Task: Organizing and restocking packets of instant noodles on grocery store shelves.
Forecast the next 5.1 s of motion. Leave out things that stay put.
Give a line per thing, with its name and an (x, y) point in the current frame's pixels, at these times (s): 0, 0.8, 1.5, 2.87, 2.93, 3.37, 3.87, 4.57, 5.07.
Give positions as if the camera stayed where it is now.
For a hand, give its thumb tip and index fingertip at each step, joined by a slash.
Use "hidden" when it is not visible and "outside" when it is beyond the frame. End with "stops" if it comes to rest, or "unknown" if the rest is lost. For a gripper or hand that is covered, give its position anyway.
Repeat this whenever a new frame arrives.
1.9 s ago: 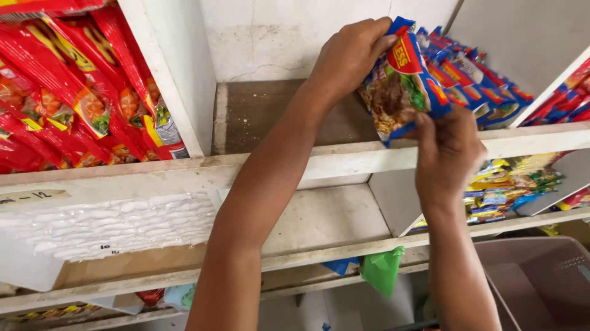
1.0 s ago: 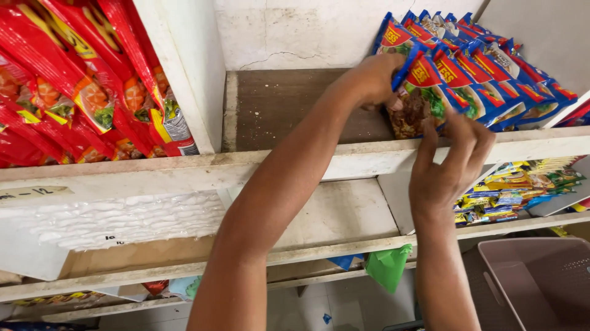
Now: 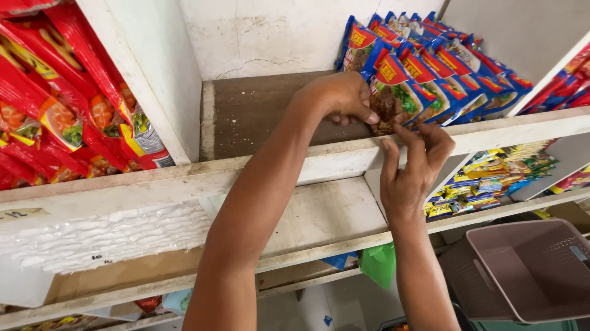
blue instant noodle packet: (395, 94) (402, 109) hidden (392, 142) (392, 142) (392, 142) hidden hidden hidden
left hand: (375, 123)/(359, 119) (381, 130)/(370, 119) (423, 117)/(426, 95) (377, 314)/(380, 307) (378, 315)/(380, 309) (381, 328)/(383, 322) outside/(375, 326) outside outside
right hand: (382, 139)/(395, 129) (393, 155)/(397, 150) (371, 196)/(379, 193) (289, 325)/(282, 310) (292, 321)/(284, 304) (313, 307)/(310, 298) (299, 320)/(300, 304) outside outside

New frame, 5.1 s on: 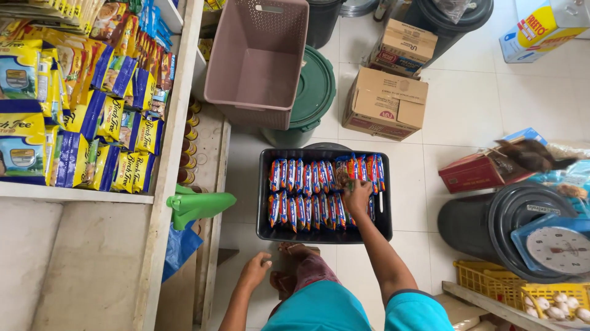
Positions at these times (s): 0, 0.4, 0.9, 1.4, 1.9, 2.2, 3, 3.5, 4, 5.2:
blue instant noodle packet: (345, 172) (345, 173) (333, 188) (294, 253) (291, 237) (287, 241) (284, 241) (274, 260) (269, 259) outside
left hand: (270, 262)/(268, 255) (270, 262)/(269, 256) (275, 257)/(273, 250) (285, 242)/(284, 234) (277, 228)/(279, 225) (264, 228)/(262, 235) (260, 231)/(263, 238) (250, 251)/(261, 254) (243, 252)/(251, 253) outside
right hand: (344, 188)/(348, 181) (342, 186)/(343, 180) (333, 200)/(334, 191) (305, 253)/(296, 241) (310, 219)/(306, 222) (309, 217)/(307, 223) (303, 210)/(305, 217) (285, 229)/(289, 235) (281, 225)/(284, 223) (189, 278)/(185, 278)

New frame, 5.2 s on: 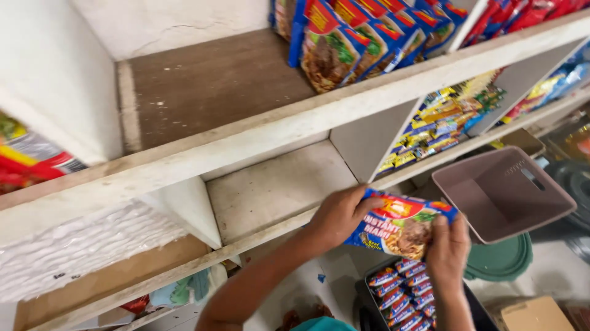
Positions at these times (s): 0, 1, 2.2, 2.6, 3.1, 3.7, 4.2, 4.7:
blue instant noodle packet: (401, 225) (238, 17) (248, 18) (252, 23) hidden hidden hidden hidden
left hand: (379, 202)/(372, 195) outside (249, 47)/(243, 38) outside (349, 85)/(341, 63) (361, 239)/(361, 236) outside outside
right hand: (440, 218)/(434, 216) (238, 70)/(235, 39) (209, 75)/(234, 81) (232, 153)/(237, 112) (314, 214)/(312, 186) (412, 323)/(414, 319) outside outside

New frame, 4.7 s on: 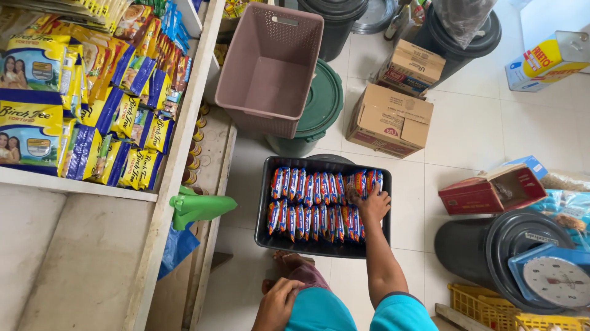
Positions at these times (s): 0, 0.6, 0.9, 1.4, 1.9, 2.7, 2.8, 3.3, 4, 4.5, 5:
bunch of blue instant noodle packets: (366, 184) (364, 191) (351, 201) (290, 217) (296, 226) stops
left hand: (297, 289)/(300, 286) (295, 295)/(299, 293) (297, 293)/(301, 290) (294, 296)/(297, 292) (295, 307)/(297, 299) (293, 309)/(294, 301) (292, 310)/(291, 304) (282, 305)/(282, 300) (280, 311)/(281, 306) (284, 316)/(284, 311) (286, 303)/(286, 298)
right hand: (357, 198)/(380, 182) (356, 205)/(379, 189) (345, 215)/(365, 205) (302, 232)/(316, 212) (354, 232)/(356, 230) (343, 213)/(354, 212) (343, 213)/(354, 211) (368, 212)/(374, 215) (348, 211)/(358, 208) (334, 217)/(352, 204) (340, 208)/(357, 203)

